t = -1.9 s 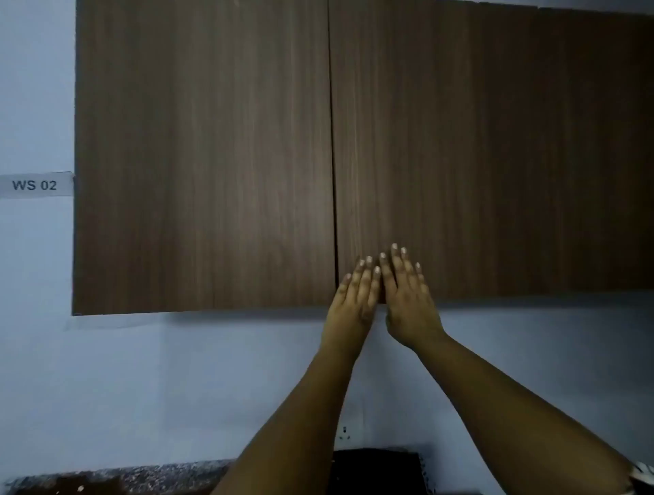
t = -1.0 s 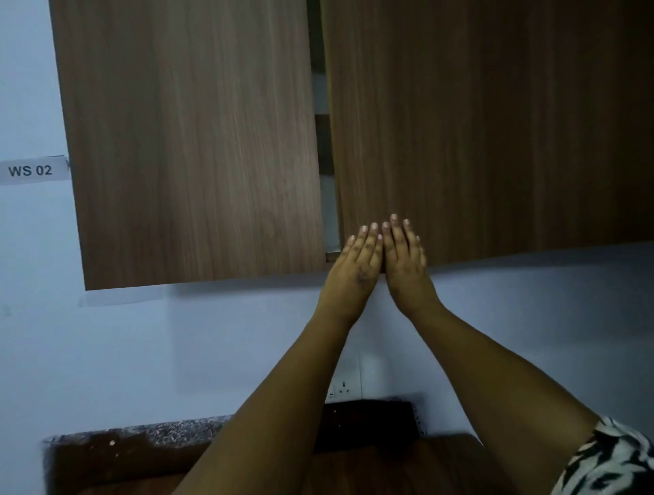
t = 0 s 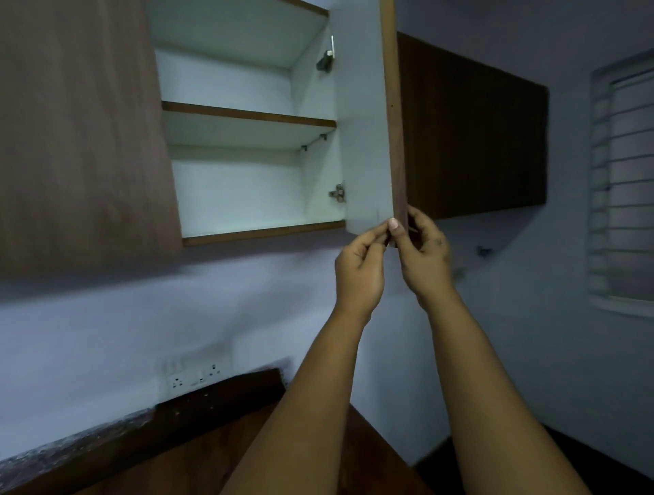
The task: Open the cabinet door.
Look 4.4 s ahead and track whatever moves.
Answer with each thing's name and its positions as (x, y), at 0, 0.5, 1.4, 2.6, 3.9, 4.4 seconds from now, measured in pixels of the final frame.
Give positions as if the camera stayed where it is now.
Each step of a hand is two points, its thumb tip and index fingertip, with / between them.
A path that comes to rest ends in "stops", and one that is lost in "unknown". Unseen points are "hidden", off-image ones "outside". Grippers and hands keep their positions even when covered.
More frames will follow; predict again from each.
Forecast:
wooden cabinet door, right-hinged: (368, 105) (441, 108) (392, 129) (392, 129) hidden hidden
wooden cabinet door, left-hinged: (77, 122) (77, 122) (77, 122) outside hidden hidden
left hand: (382, 237)/(388, 220) (494, 239)/(492, 213) (351, 240)/(335, 205) (193, 254)/(144, 221) unknown
right hand: (391, 218)/(398, 201) (511, 219)/(516, 198) (380, 213)/(383, 191) (162, 196)/(173, 198) unknown

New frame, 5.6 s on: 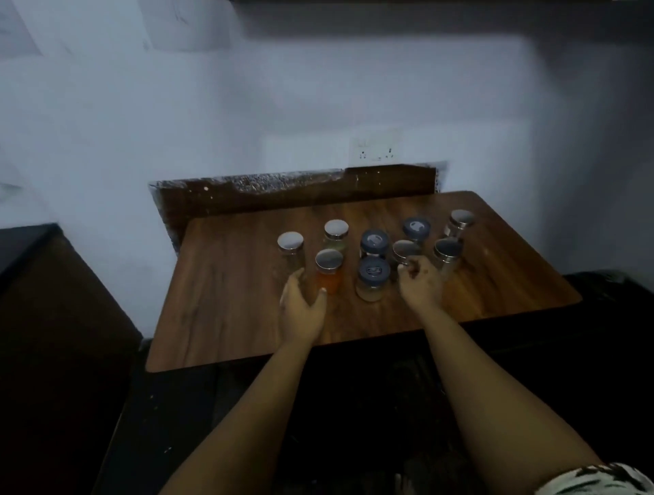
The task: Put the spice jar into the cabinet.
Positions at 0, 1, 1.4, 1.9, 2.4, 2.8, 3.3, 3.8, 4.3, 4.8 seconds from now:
grey-lidded garam masala jar: (373, 280) (375, 259) (372, 205) (366, 194) (362, 191) (367, 186) (370, 191) (372, 188) (373, 174) (347, 71)
left hand: (323, 287)/(306, 269) (376, 266)/(347, 249) (387, 219)/(358, 212) (386, 207)/(350, 200) (378, 198)/(352, 196) (375, 194)/(357, 189) (380, 199)/(357, 183) (375, 194)/(358, 184) (375, 178)/(359, 174) (343, 89)/(323, 67)
right hand: (400, 265)/(406, 263) (374, 254)/(366, 233) (377, 187)/(369, 186) (363, 177)/(363, 172) (361, 169)/(364, 175) (369, 167)/(367, 175) (373, 166)/(371, 174) (386, 171)/(379, 169) (387, 176)/(384, 161) (361, 88)/(368, 37)

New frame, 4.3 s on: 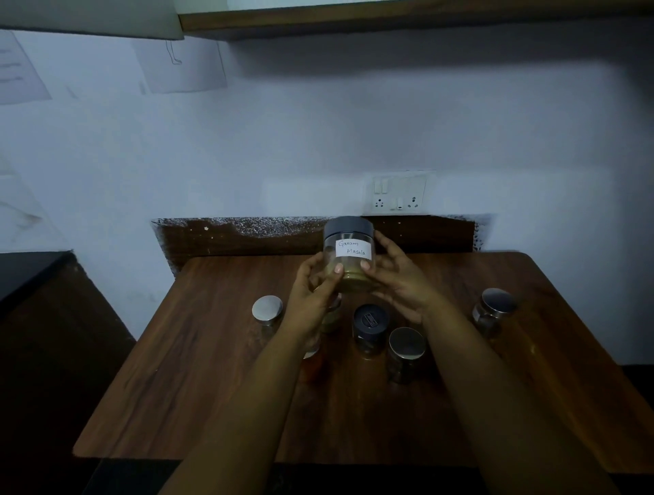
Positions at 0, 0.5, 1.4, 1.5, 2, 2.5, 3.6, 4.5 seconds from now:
grey-lidded garam masala jar: (349, 254) (297, 123) outside outside outside outside outside outside
left hand: (342, 267)/(330, 253) (286, 155)/(267, 123) (225, 18)/outside (232, 30)/(222, 16) (250, 45)/(222, 14) (247, 48)/(222, 15) (246, 55)/(218, 11) (245, 56)/(221, 17)
right hand: (360, 266)/(370, 235) (307, 155)/(328, 82) (255, 3)/outside (246, 7)/outside (228, 6)/outside (227, 6)/outside (212, 8)/(244, 10) (239, 5)/outside

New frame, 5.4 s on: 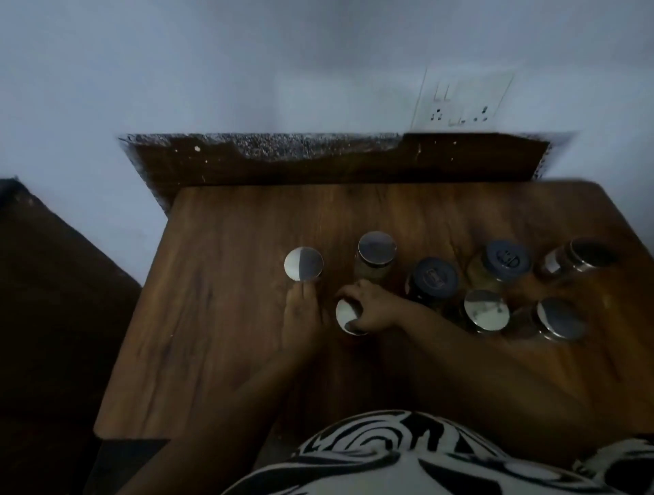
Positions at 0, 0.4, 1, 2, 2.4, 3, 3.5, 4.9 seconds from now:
steel-lidded red chilli powder jar: (354, 325) (355, 322) (366, 235) (375, 169) (409, 147) (398, 134) (402, 18) outside
left hand: (324, 305)/(320, 289) (362, 341)/(343, 301) (383, 268)/(342, 216) (383, 200)/(347, 168) (386, 181)/(385, 162) (376, 164)/(374, 155) (391, 95)/(362, 45) outside
right hand: (348, 328)/(338, 293) (348, 314)/(336, 297) (352, 200)/(357, 190) (374, 135)/(377, 122) (411, 84)/(395, 94) (422, 88)/(393, 109) (407, 89)/outside outside

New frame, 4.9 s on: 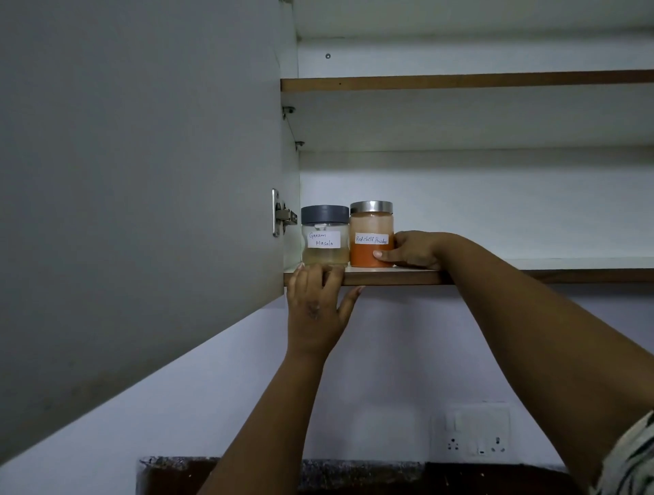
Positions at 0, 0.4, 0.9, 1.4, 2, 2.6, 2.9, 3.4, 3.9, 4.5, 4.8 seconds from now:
left hand: (355, 286)/(337, 273) (357, 287)/(336, 272) (355, 293)/(336, 274) (372, 408)/(346, 368) outside outside outside outside outside outside outside/(412, 494)
right hand: (370, 253)/(377, 248) (369, 254)/(376, 248) (372, 257)/(385, 261) (453, 407)/(462, 368) outside outside outside outside (405, 488)/outside (433, 464)/(398, 483) (457, 455)/(415, 473)

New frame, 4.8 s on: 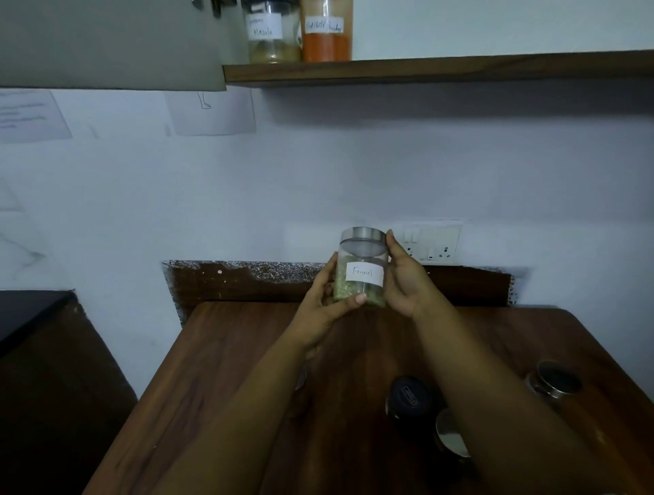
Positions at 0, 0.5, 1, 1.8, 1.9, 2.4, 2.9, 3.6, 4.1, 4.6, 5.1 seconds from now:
steel-lidded fennel seed jar: (362, 267) (382, 220) outside (389, 14) (386, 15) (380, 17) (382, 14) (382, 14) hidden hidden hidden
steel-lidded clear jar of brownish spice: (299, 390) (299, 390) (299, 390) (299, 390) (299, 390) (299, 390) (299, 390) (299, 390) (299, 390) (288, 389) (313, 352)
left hand: (363, 301)/(344, 257) (379, 259)/(355, 213) (419, 72)/(381, 2) (352, 58)/(338, 67) (352, 59)/(340, 67) (353, 57)/(341, 70) (352, 58)/(340, 70) (313, 234)/(306, 207) (257, 405)/(241, 389) (266, 415)/(245, 399) (293, 360)/(308, 361)
right hand: (384, 233)/(351, 247) (394, 256)/(398, 196) (430, 78)/outside (386, 54)/outside (384, 58)/(420, 21) (375, 55)/(423, 12) (400, 47)/(424, 19) (398, 230)/(409, 195) (349, 387)/(358, 347) (276, 398)/(280, 359) (304, 325)/(315, 320)

